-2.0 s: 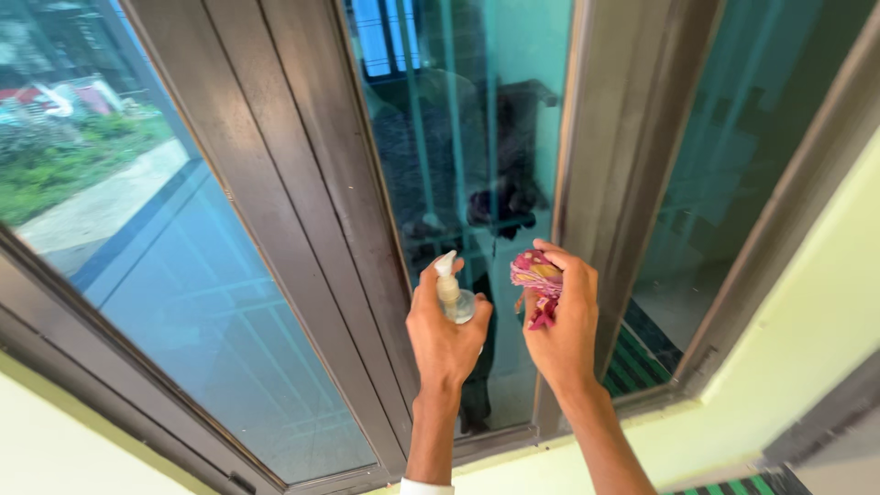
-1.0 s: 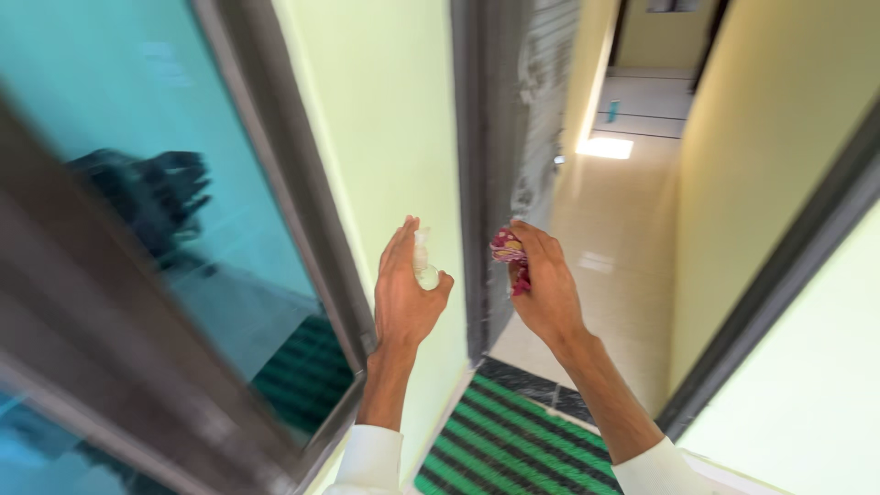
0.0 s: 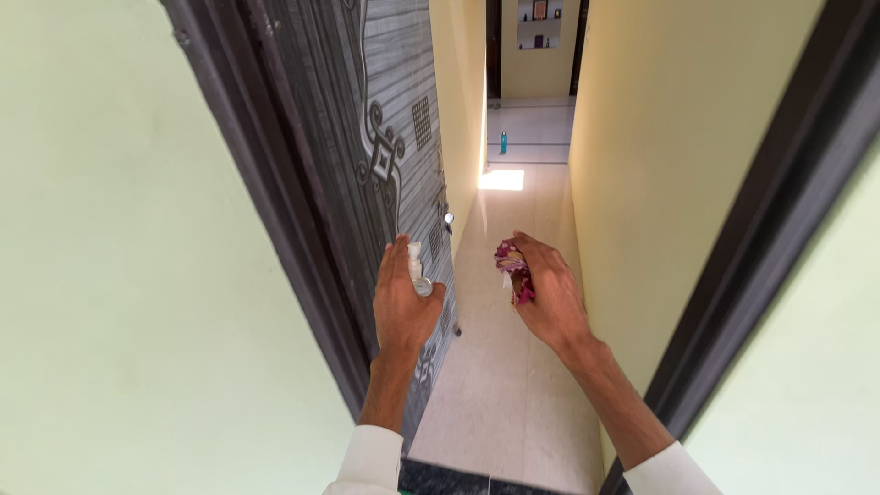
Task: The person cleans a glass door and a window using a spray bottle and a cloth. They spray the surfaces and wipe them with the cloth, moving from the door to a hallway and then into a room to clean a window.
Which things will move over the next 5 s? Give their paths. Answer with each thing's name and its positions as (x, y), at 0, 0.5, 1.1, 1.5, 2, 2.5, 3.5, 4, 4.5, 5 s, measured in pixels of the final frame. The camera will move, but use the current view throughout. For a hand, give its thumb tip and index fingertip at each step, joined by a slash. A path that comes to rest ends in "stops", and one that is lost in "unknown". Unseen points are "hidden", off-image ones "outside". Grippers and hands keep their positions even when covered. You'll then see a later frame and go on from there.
small clear spray bottle: (418, 272) (440, 185) (466, 132) (477, 117) (487, 93) (496, 83) (500, 54) (505, 49) (509, 41) (505, 31)
pink patterned cloth: (514, 269) (506, 180) (513, 126) (512, 114) (518, 81) (530, 72) (518, 55) (522, 46) (523, 40) (515, 35)
left hand: (435, 286)/(403, 238) (452, 197)/(427, 159) (474, 142)/(457, 115) (484, 124)/(470, 101) (494, 100)/(481, 80) (502, 91)/(492, 75) (504, 58)/(496, 47) (509, 52)/(502, 43) (512, 44)/(506, 35) (508, 35)/(503, 25)
right hand: (524, 281)/(518, 238) (512, 191)/(508, 159) (517, 131)/(512, 109) (517, 122)/(512, 98) (523, 87)/(518, 65) (533, 76)/(529, 64) (519, 58)/(516, 48) (521, 47)/(520, 41) (524, 43)/(522, 35) (516, 37)/(514, 30)

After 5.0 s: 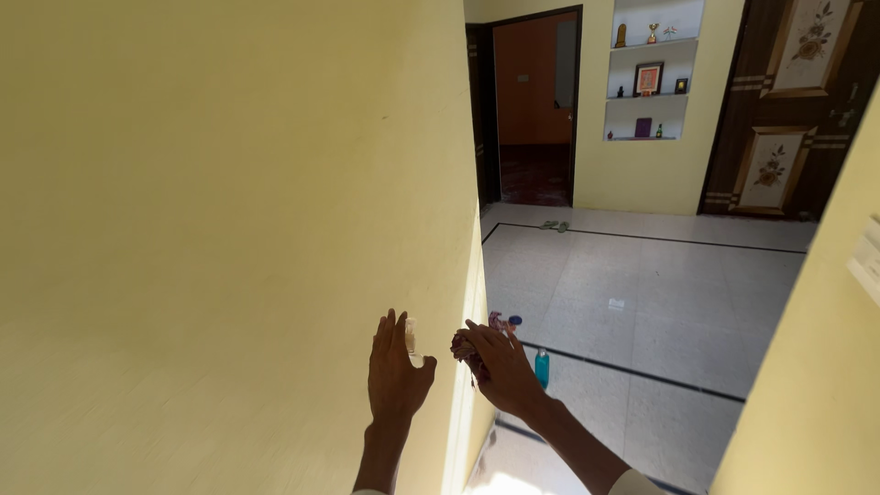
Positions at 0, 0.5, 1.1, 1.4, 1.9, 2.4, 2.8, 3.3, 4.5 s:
small clear spray bottle: (411, 342) (474, 258) (520, 202) (521, 178) (530, 154) (537, 139) (534, 126) (536, 111) (519, 99)
pink patterned cloth: (467, 352) (508, 266) (543, 202) (549, 178) (556, 150) (556, 138) (549, 127) (549, 112) (527, 99)
left hand: (426, 359)/(401, 316) (485, 268)/(466, 239) (525, 207)/(512, 188) (526, 184)/(515, 168) (536, 159)/(525, 145) (542, 143)/(533, 132) (538, 130)/(530, 120) (539, 114)/(532, 106) (522, 101)/(517, 94)
right hand: (474, 362)/(465, 330) (515, 274)/(503, 251) (549, 209)/(539, 191) (553, 182)/(547, 167) (561, 154)/(553, 142) (561, 142)/(554, 132) (553, 130)/(548, 122) (551, 114)/(547, 107) (529, 101)/(526, 95)

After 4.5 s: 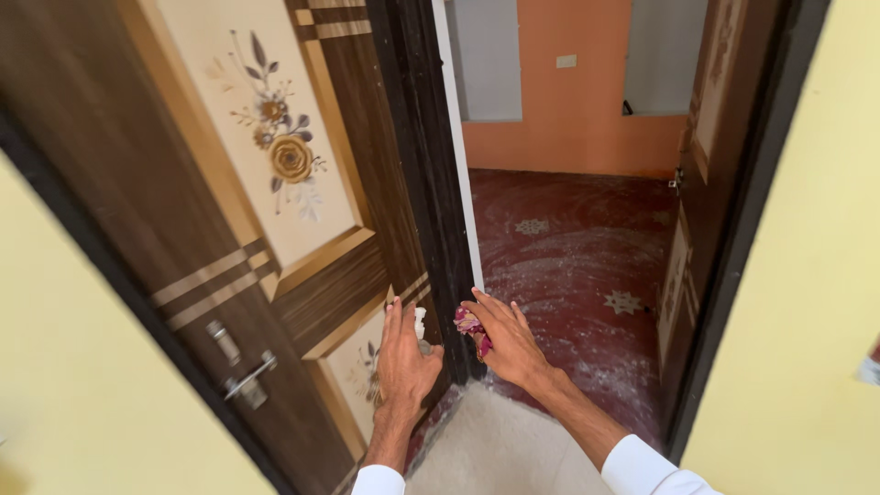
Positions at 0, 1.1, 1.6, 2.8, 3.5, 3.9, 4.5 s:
small clear spray bottle: (421, 331) (471, 173) (510, 141) (478, 106) (440, 97) (419, 95) (395, 95)
pink patterned cloth: (472, 329) (500, 174) (525, 146) (495, 110) (455, 99) (433, 91) (412, 80)
left hand: (435, 346)/(410, 299) (478, 181)/(464, 159) (518, 147)/(502, 130) (485, 109)/(472, 99) (446, 99)/(435, 91) (424, 97)/(413, 88) (397, 95)/(387, 87)
right hand: (482, 337)/(467, 301) (505, 180)/(497, 161) (528, 152)/(523, 136) (497, 113)/(492, 104) (457, 101)/(453, 94) (436, 94)/(431, 86) (415, 83)/(410, 76)

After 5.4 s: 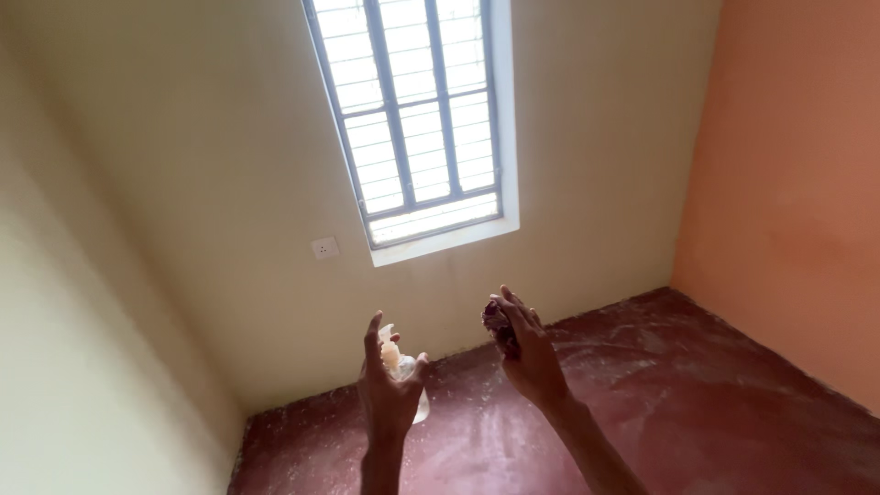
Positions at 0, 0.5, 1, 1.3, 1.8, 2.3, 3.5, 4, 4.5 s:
small clear spray bottle: (404, 370) (416, 244) (417, 192) (408, 162) (412, 147) (419, 139) (411, 125) stops
pink patterned cloth: (499, 326) (472, 225) (441, 198) (429, 176) (432, 165) (440, 152) (426, 129) stops
left hand: (426, 358)/(379, 311) (425, 234)/(390, 215) (424, 184)/(399, 172) (418, 157)/(395, 146) (421, 140)/(402, 134) (427, 134)/(406, 129) (418, 123)/(404, 115) stops
right hand: (506, 336)/(499, 296) (473, 228)/(470, 204) (438, 198)/(439, 184) (426, 173)/(428, 166) (428, 161)/(431, 160) (435, 150)/(438, 146) (425, 129)/(428, 126) stops

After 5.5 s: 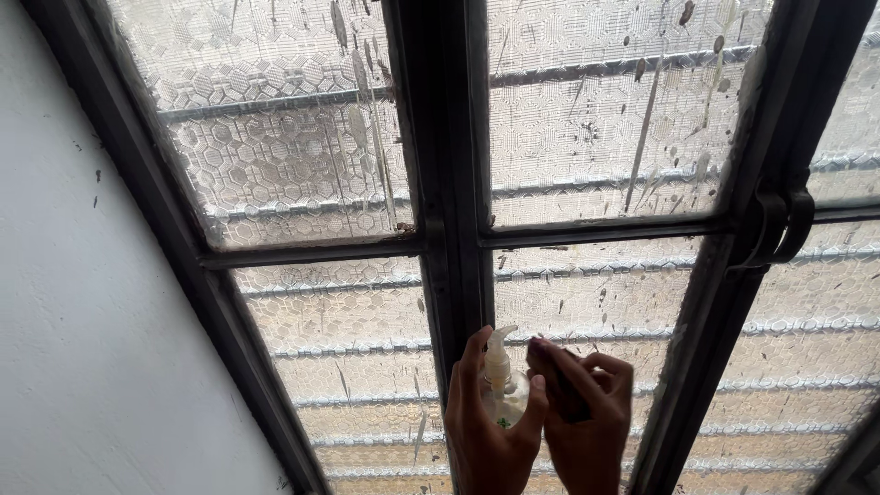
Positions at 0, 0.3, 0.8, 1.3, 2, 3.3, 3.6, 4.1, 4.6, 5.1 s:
small clear spray bottle: (503, 386) (487, 384) stops
pink patterned cloth: (557, 380) (561, 371) (545, 374) (541, 378) stops
left hand: (536, 377)/(481, 327) (520, 377)/(465, 327) stops
right hand: (539, 381)/(558, 345) (539, 365)/(558, 340) (523, 366)/(540, 340) (520, 375)/(538, 345) (523, 378)/(535, 349) (523, 377)/(542, 344) stops

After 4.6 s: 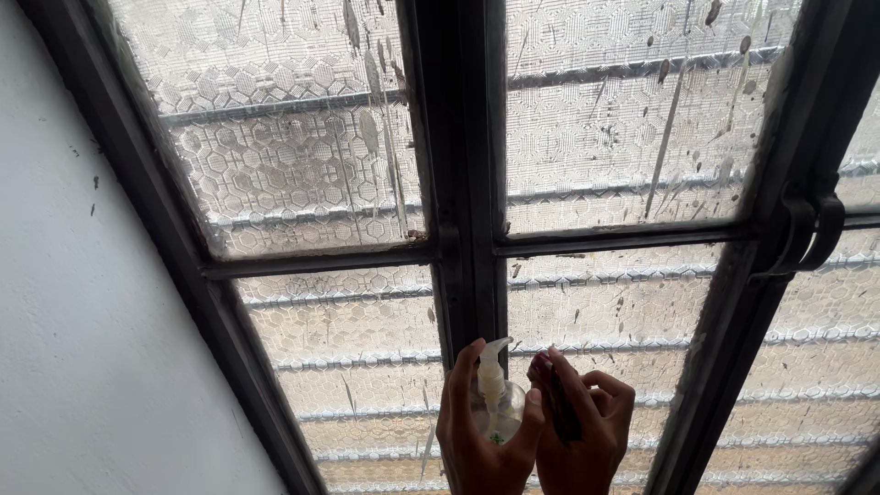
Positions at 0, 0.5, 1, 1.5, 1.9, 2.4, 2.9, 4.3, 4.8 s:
small clear spray bottle: (496, 399) (497, 399) (499, 399) (496, 398) (496, 399) (516, 393) (514, 391) (525, 397) (517, 390)
left hand: (532, 392)/(475, 344) (531, 395)/(474, 343) (532, 393)/(475, 343) (533, 391)/(474, 341) (533, 391)/(476, 342) (548, 391)/(505, 332) (548, 389)/(496, 325) (557, 410)/(510, 323) (540, 399)/(507, 319)
right hand: (538, 389)/(556, 355) (537, 391)/(559, 355) (539, 385)/(556, 354) (539, 389)/(556, 355) (539, 390)/(555, 354) (551, 388)/(558, 357) (549, 388)/(560, 356) (563, 403)/(564, 359) (543, 394)/(562, 357)

